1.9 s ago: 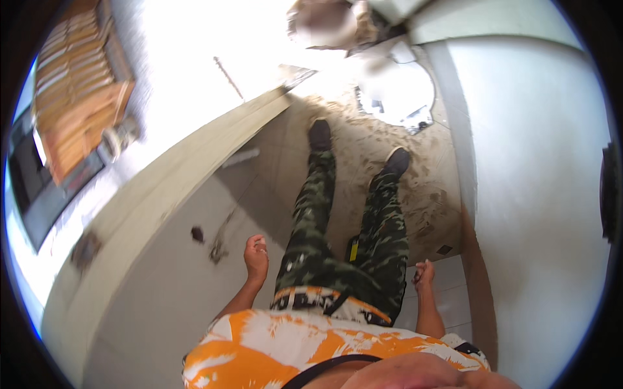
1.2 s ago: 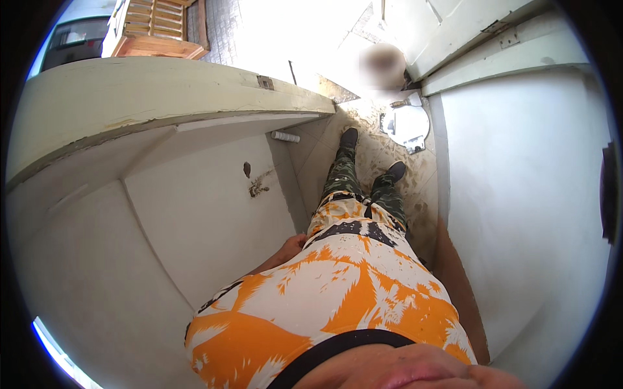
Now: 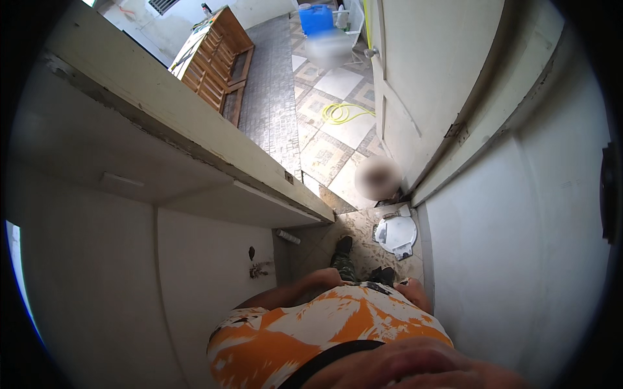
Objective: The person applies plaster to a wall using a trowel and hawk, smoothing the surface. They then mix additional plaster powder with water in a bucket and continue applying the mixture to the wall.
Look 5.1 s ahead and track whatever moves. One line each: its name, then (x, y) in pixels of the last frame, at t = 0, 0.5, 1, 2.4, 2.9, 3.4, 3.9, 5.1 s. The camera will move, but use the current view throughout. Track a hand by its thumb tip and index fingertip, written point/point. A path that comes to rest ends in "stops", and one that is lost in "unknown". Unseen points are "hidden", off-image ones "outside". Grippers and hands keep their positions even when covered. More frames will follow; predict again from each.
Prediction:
left hand: (342, 289)/(337, 289) (350, 227)/(347, 234) (337, 294)/(339, 296) (314, 327)/(313, 325) (317, 315)/(315, 314) (317, 312)/(315, 312) (312, 315)/(311, 315) (303, 317)/(303, 318)
right hand: (402, 284)/(404, 285) (443, 266)/(442, 266) (400, 304)/(397, 301) (422, 320)/(419, 320) (422, 311)/(418, 311) (422, 306)/(417, 307) (424, 298)/(419, 300) (424, 296)/(418, 299)

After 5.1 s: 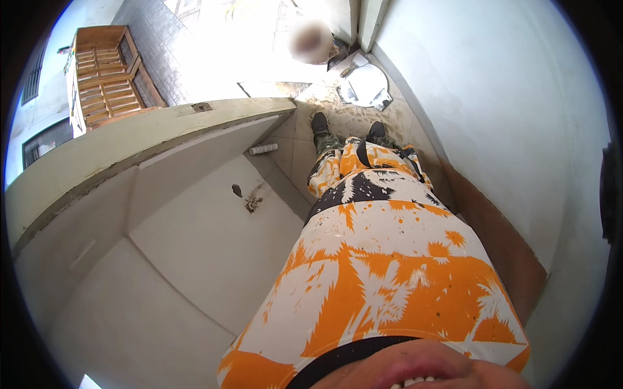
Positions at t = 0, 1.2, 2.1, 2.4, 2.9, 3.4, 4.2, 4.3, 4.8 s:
blue and yellow paper sack of skimcoat powder: (314, 43) (314, 43) (314, 43) (313, 39) (320, 34) (345, 52) (406, 87) (405, 86) (400, 83)
left hand: (312, 224)/(313, 224) (355, 196)/(352, 191) (323, 41)/(325, 37) (333, 28)/(324, 30) (320, 11)/(317, 11) (353, 30)/(356, 30) (379, 56)/(379, 61) (378, 56)/(378, 61) (368, 58)/(371, 59)
right hand: (425, 141)/(419, 146) (385, 196)/(381, 191) (384, 90)/(386, 94) (367, 81)/(368, 84) (376, 45)/(374, 50) (412, 51)/(406, 51) (459, 107)/(456, 108) (456, 105)/(453, 107) (431, 85)/(431, 95)

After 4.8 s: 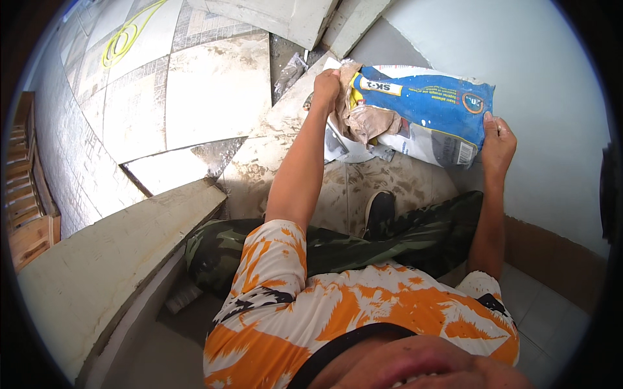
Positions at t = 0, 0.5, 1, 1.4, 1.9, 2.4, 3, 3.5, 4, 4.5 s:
blue and yellow paper sack of skimcoat powder: (414, 112) (407, 109) (408, 103) (402, 105) (402, 94) (399, 95) (402, 103) (408, 98) (412, 101) (413, 89)
left hand: (338, 71)/(342, 73) (329, 74)/(330, 73) (331, 72)/(330, 70) (330, 76)/(327, 72) (327, 83)/(335, 75) (323, 85)/(327, 82) (327, 76)/(327, 75) (336, 70)/(333, 69) (327, 70)/(330, 69) (326, 67)/(330, 65)
right hand: (487, 112)/(488, 133) (473, 95)/(480, 121) (499, 114)/(491, 104) (482, 130)/(473, 118) (492, 131)/(467, 123) (482, 119)/(463, 115) (478, 117)/(469, 111) (489, 110)/(481, 104) (492, 129)/(471, 113) (446, 114)/(422, 100)

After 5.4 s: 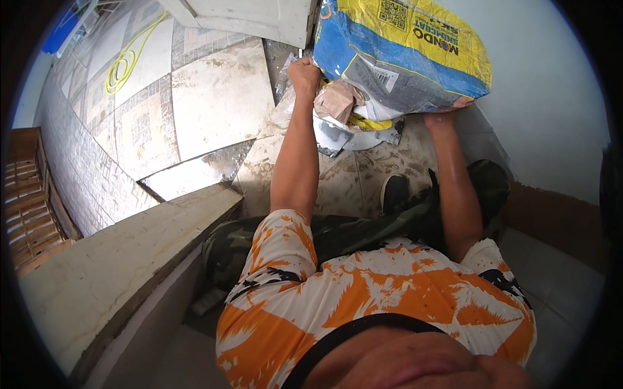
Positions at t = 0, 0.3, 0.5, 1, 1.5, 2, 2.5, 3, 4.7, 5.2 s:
blue and yellow paper sack of skimcoat powder: (394, 63) (396, 64) (397, 66) (398, 69) (399, 72) (378, 57) (368, 49) (364, 44) (300, 25) (227, 59)
left hand: (314, 66)/(319, 67) (313, 64)/(318, 65) (312, 63)/(316, 64) (312, 60)/(316, 64) (313, 62)/(316, 66) (303, 59)/(306, 60) (304, 60)/(303, 60) (307, 60)/(307, 62) (280, 64)/(283, 71) (268, 71)/(275, 73)
right hand: (457, 86)/(440, 72) (459, 84)/(439, 69) (462, 84)/(442, 70) (438, 93)/(417, 88) (430, 98)/(407, 96) (423, 89)/(414, 86) (424, 80)/(412, 74) (418, 79)/(406, 75) stops

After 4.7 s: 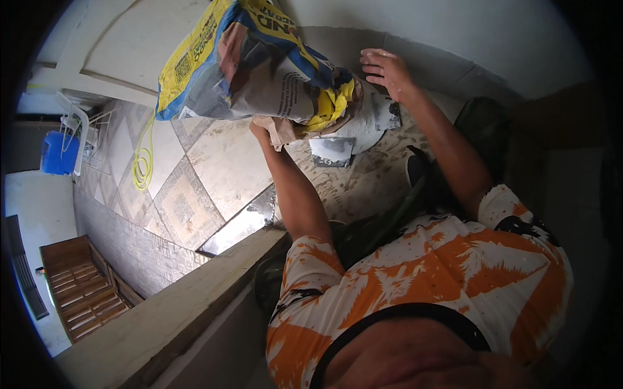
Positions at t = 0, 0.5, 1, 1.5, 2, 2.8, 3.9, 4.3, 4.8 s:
blue and yellow paper sack of skimcoat powder: (255, 70) (214, 128) (211, 127) (194, 96) (178, 133) (189, 131) (212, 103) stops
left hand: (261, 109)/(266, 114) (254, 120)/(260, 119) (244, 118)/(248, 114) (211, 86)/(210, 82) (226, 105)/(221, 102) (144, 143)/(143, 134) (245, 85)/(235, 88) (315, 146)/(296, 144) (318, 148)/(297, 151)
right hand: (370, 55)/(362, 53) (363, 57)/(357, 55) (359, 59)/(352, 57) (384, 59)/(372, 51) (451, 37)/(450, 45) (437, 57)/(436, 61) (436, 44)/(424, 42) (393, 116)/(393, 93) (393, 104)/(393, 99)

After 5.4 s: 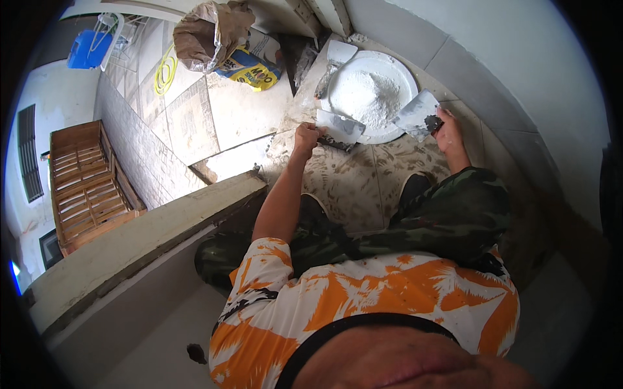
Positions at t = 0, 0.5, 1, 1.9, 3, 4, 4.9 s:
flat rectangular metal scraper: (339, 130) (328, 105) (392, 109) (294, 130) (298, 82) (177, 161) (179, 160)
flat rectangular metal scraper: (419, 116) (423, 87) (402, 80) (289, 115) (309, 95) stops
putty knife with a worn handle: (332, 68) (332, 68) (332, 68) (339, 66) (403, 92) (393, 90) (382, 98)
left hand: (326, 128)/(319, 129) (302, 95)/(307, 88) (360, 94)/(371, 89) (283, 114)/(287, 114) (293, 63)/(295, 65) (150, 171)/(145, 151) (152, 176)/(148, 152)
right hand: (437, 107)/(435, 105) (429, 89)/(431, 82) (404, 96)/(398, 83) (323, 76)/(332, 79) (419, 101)/(417, 88) (411, 95)/(398, 85) (395, 106)/(389, 93)

